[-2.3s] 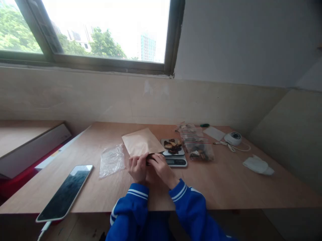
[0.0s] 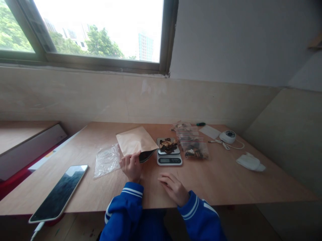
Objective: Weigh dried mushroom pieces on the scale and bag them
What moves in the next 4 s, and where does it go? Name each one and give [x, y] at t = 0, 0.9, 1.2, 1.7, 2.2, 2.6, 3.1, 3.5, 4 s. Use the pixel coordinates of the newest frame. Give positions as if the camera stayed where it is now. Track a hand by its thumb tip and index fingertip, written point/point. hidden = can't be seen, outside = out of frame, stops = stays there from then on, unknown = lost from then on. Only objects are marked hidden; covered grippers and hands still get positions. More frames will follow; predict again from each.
single dark dried mushroom piece: [163, 182] [175, 146] hidden hidden hidden hidden hidden hidden hidden
left hand: [137, 154]/[139, 152] [138, 154]/[140, 152] [138, 154]/[140, 153] [139, 154]/[140, 152] [139, 154]/[140, 153] [139, 153]/[140, 152] [130, 155]/[131, 149] [120, 156]/[117, 155] [120, 155]/[117, 156]
right hand: [163, 183]/[157, 180] [177, 148]/[177, 145] [187, 155]/[183, 152] [182, 157]/[178, 152] [185, 158]/[180, 158] [185, 158]/[180, 159] [185, 159]/[180, 159] [187, 159]/[181, 158] [188, 161]/[182, 160]

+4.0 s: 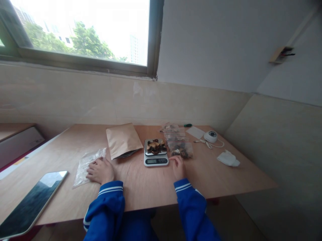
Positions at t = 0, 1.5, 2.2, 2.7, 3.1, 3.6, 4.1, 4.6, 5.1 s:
small clear zip bag: [90, 167] [130, 151] [141, 157] [140, 161] [141, 165] [140, 162] [136, 171] [136, 165] [136, 164]
small bunch of dried mushroom pieces: [159, 149] [159, 149] [159, 149] [159, 149] [159, 149] [152, 146] [138, 167] stops
left hand: [106, 159]/[102, 160] [132, 159]/[130, 151] [133, 160]/[133, 159] [134, 160]/[136, 158] [135, 160]/[138, 158] [138, 159]/[140, 157] [134, 160]/[137, 158] [133, 159]/[135, 156] [133, 158]/[135, 155]
right hand: [174, 161]/[168, 160] [134, 156]/[131, 154] [164, 146]/[160, 149] [159, 150]/[158, 145] [162, 148]/[159, 148] [154, 145]/[153, 144] [139, 154]/[136, 151] [148, 150]/[151, 143] [149, 144]/[152, 144]

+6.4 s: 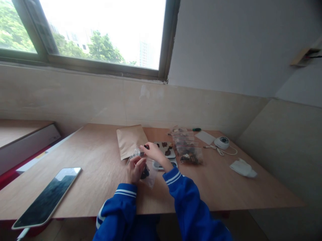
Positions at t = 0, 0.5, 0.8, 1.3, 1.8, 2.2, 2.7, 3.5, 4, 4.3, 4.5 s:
small clear zip bag: [146, 170] [147, 167] [147, 166] [146, 166] [147, 166] [147, 166] [146, 167] [146, 168] [146, 161] [149, 167] [150, 172]
handful of dried mushroom pieces: [145, 150] [146, 170] [145, 170] [145, 169] [146, 169] [146, 170] [145, 171] [144, 172] [146, 165] [146, 169] [148, 175]
few dried mushroom scraps: [167, 149] [167, 149] [167, 149] [166, 147] [166, 146] [165, 143] [158, 145] hidden hidden hidden hidden
left hand: [142, 160]/[144, 158] [141, 160]/[143, 157] [140, 159]/[141, 156] [140, 159]/[141, 156] [141, 159]/[142, 156] [141, 159]/[142, 156] [141, 159]/[142, 156] [140, 158]/[141, 156] [138, 159]/[133, 152] [134, 158]/[135, 156] [136, 160]/[137, 161]
right hand: [138, 148]/[142, 152] [155, 138]/[150, 141] [151, 152]/[152, 149] [154, 141]/[154, 137] [164, 149]/[167, 143] [160, 142]/[161, 140] [156, 147]/[159, 140] [149, 146]/[146, 145] [157, 154]/[152, 153] [163, 160]/[157, 159] [165, 161]/[162, 161]

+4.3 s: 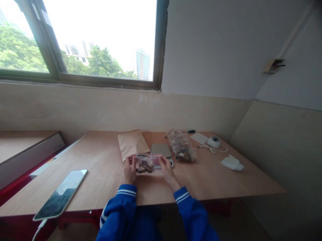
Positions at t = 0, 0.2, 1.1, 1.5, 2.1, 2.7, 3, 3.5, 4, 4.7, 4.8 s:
small clear zip bag: [147, 165] [149, 169] [150, 170] [152, 170] [150, 171] [146, 171] [146, 171] [148, 170] [149, 168] [188, 159] [189, 160]
handful of dried mushroom pieces: [145, 167] [147, 172] [149, 173] [150, 172] [148, 173] [145, 174] [146, 173] [148, 170] [149, 169] [188, 163] [189, 163]
left hand: [135, 158]/[135, 156] [136, 159]/[137, 161] [140, 159]/[139, 162] [142, 160]/[141, 161] [141, 160]/[141, 161] [143, 163]/[144, 162] [142, 164]/[143, 162] [143, 164]/[143, 162] [140, 162]/[141, 162] stops
right hand: [159, 157]/[155, 158] [162, 159]/[159, 160] [166, 159]/[164, 161] [167, 159]/[165, 161] [162, 161]/[161, 163] [147, 160]/[145, 163] [148, 160]/[144, 163] [150, 160]/[149, 163] [154, 161]/[152, 163] [192, 152]/[193, 148] [194, 153]/[197, 148]

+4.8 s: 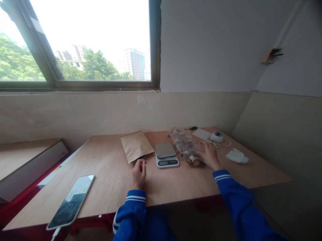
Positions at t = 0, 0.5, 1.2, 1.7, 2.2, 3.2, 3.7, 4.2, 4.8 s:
brown paper pouch with red label: [137, 146] [137, 146] [138, 144] [138, 143] [140, 158] [140, 153] [140, 156] [137, 154] [137, 154]
small clear zip bag: [194, 157] [190, 160] [189, 160] [189, 160] [189, 160] [189, 161] [189, 162] [179, 166] [148, 168]
handful of dried mushroom pieces: [194, 160] [190, 164] [189, 163] [189, 163] [189, 163] [189, 164] [190, 165] [180, 169] hidden
left hand: [144, 163]/[146, 164] [143, 161]/[144, 162] [135, 157]/[136, 155] [129, 143]/[132, 145] [144, 169]/[139, 159] [136, 138]/[133, 139] [132, 128]/[129, 128] [144, 166]/[146, 167] [152, 173]/[153, 178]
right hand: [198, 150]/[200, 145] [197, 157]/[194, 153] [197, 157]/[194, 153] [197, 157]/[194, 153] [197, 156]/[194, 153] [197, 156]/[198, 153] [196, 156]/[196, 157] [187, 163]/[187, 165] [151, 168]/[150, 167]

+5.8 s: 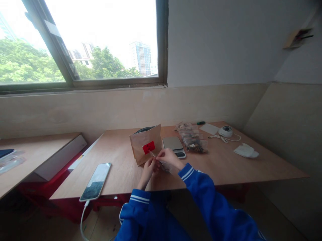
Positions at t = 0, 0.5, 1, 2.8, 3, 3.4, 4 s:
small clear zip bag: [162, 165] [162, 165] [160, 165] [155, 157] stops
handful of dried mushroom pieces: [164, 167] [163, 168] [161, 167] [157, 157] stops
small dried mushroom piece: hidden hidden hidden [158, 151] [159, 142] [146, 128] hidden
left hand: [157, 157]/[158, 163] [156, 158]/[158, 165] [156, 161]/[157, 169] [158, 158]/[156, 152] stops
right hand: [156, 159]/[157, 159] [156, 161]/[158, 162] [159, 156]/[158, 157] [158, 155]/[155, 154] [159, 146]/[157, 143] [147, 130]/[144, 128] [146, 135]/[142, 132]

